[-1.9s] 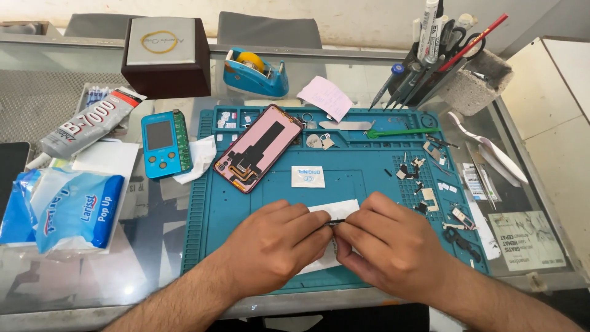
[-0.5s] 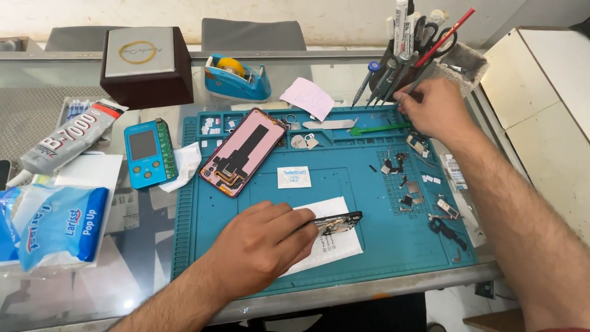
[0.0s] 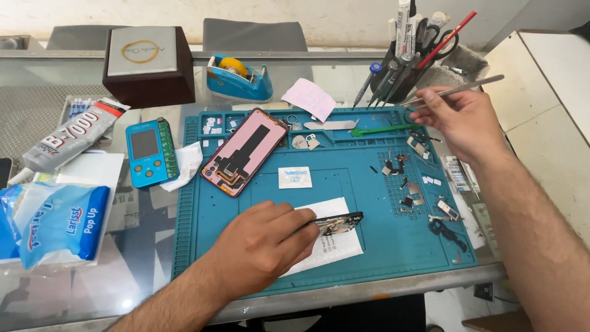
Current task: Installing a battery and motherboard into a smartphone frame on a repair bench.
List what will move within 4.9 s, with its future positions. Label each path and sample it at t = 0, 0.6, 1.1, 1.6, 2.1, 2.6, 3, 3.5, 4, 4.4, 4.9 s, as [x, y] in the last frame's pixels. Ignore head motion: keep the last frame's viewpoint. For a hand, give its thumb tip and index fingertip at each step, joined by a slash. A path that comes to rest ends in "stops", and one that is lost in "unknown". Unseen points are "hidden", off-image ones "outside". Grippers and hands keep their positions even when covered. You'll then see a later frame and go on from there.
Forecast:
thin metal pry tool: hidden hidden [464, 168] [482, 144] [425, 264] [368, 278] [367, 278] [368, 277] [368, 277] [361, 275] [370, 272]
flat metal tweezers: [452, 90] [424, 82] [417, 84] stops
right hand: [423, 93]/[415, 95] [400, 97]/[404, 108] [452, 169]/[476, 172] [476, 156]/[461, 151] [405, 261]/[397, 246] [342, 269]/[347, 252] [341, 264]/[346, 249] [342, 264]/[346, 248] [340, 262]/[343, 249] [339, 260]/[342, 250] [347, 256]/[350, 246]

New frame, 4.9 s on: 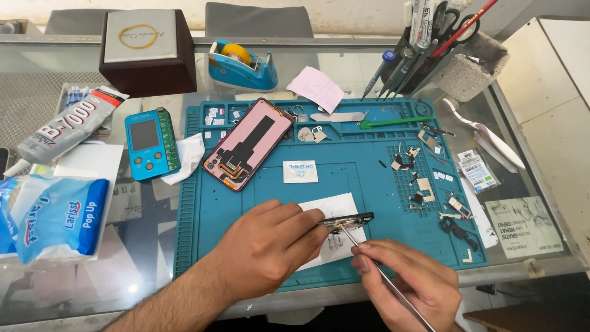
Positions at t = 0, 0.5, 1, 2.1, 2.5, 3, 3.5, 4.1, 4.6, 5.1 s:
thin metal pry tool: [385, 278] [400, 274] [415, 272] [530, 232] [588, 205] [556, 201] [506, 195] stops
right hand: [358, 257]/[361, 247] [375, 250]/[376, 244] [390, 246]/[392, 240] [506, 218]/[508, 208] [553, 189]/[554, 195] [495, 187]/[513, 205] [365, 235]/[366, 226] [356, 229]/[354, 219] stops

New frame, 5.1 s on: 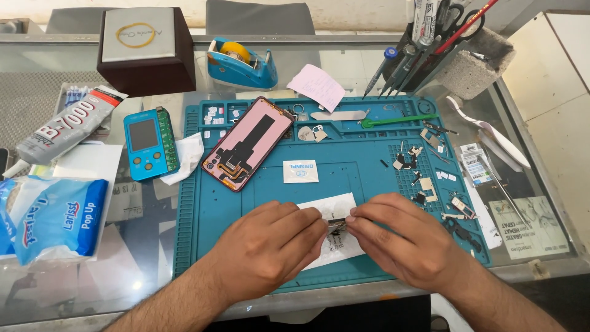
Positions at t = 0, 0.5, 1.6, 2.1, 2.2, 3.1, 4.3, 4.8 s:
right hand: [354, 234]/[351, 220] [355, 235]/[352, 223] [350, 234]/[354, 223] [343, 229]/[351, 221] [346, 232]/[349, 223] [344, 241]/[346, 232] [341, 241]/[345, 229] [342, 242]/[350, 235]

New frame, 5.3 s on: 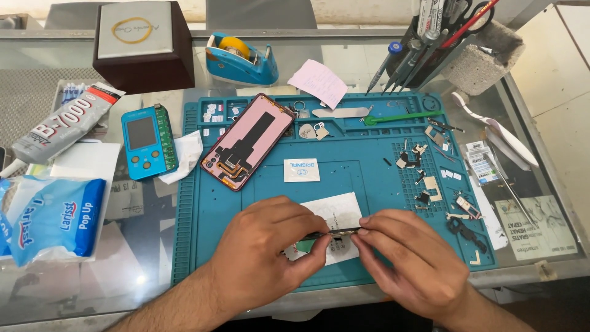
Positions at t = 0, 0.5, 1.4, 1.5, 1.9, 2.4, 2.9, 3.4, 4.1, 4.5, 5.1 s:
left hand: [330, 237]/[327, 233] [328, 236]/[327, 231] [329, 249]/[326, 239] [329, 251]/[327, 241] [328, 246]/[319, 242] [328, 251]/[324, 240] [326, 253]/[328, 240] [324, 247]/[330, 233] [322, 241]/[327, 233] [326, 247]/[325, 237] [319, 248]/[329, 234]
right hand: [354, 241]/[361, 234] [352, 247]/[359, 234] [347, 249]/[348, 234] [349, 242]/[353, 233] [353, 252]/[350, 235] [362, 243]/[365, 234] [359, 248]/[357, 231] [354, 243]/[355, 226] [352, 237]/[350, 224] [356, 242]/[352, 228] [352, 245]/[346, 228]

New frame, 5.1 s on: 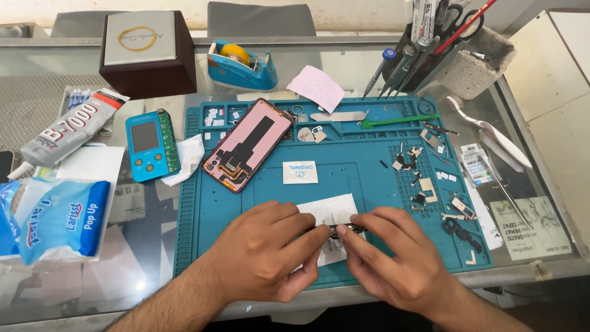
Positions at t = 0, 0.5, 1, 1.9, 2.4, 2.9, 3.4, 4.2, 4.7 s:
opened smartphone frame with battery and motherboard: [332, 230] [329, 227] [321, 220] [314, 210] [314, 212] [314, 212] [313, 224] [310, 234] [313, 214]
left hand: [316, 245]/[326, 232] [314, 237]/[322, 220] [323, 221]/[334, 208] [313, 203]/[324, 197] [315, 205]/[326, 199] [313, 204]/[323, 204] [314, 203]/[296, 233] [317, 208]/[289, 237] [311, 187]/[292, 232]
right hand: [349, 243]/[342, 227] [351, 237]/[349, 196] [339, 191]/[342, 155] [334, 194]/[323, 167] [337, 194]/[326, 168] [335, 194]/[326, 171] [338, 196]/[337, 200] [337, 185]/[327, 188] [330, 182]/[321, 174]

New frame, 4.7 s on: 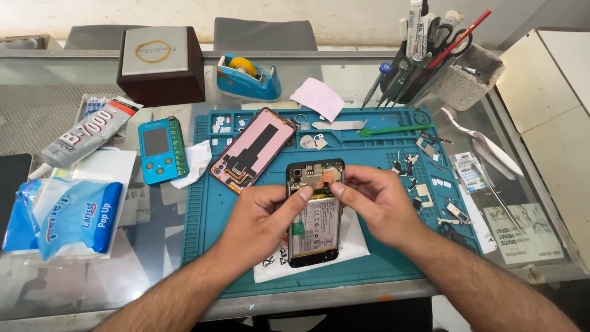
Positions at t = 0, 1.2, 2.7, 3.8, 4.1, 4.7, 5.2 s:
opened smartphone frame with battery and motherboard: [314, 213] [334, 205] [317, 213] [321, 217] [320, 217] [321, 219] [325, 213]
left hand: [313, 187]/[294, 229] [315, 215]/[327, 186] [308, 196]/[306, 219] [307, 201]/[302, 223] [310, 197]/[306, 222] [309, 198]/[311, 217] [298, 205]/[318, 183]
right hand: [330, 184]/[322, 177] [351, 167]/[332, 163] [332, 192]/[322, 171] [333, 196]/[328, 185] [338, 185]/[329, 184] [342, 180]/[332, 185] [345, 169]/[332, 168]

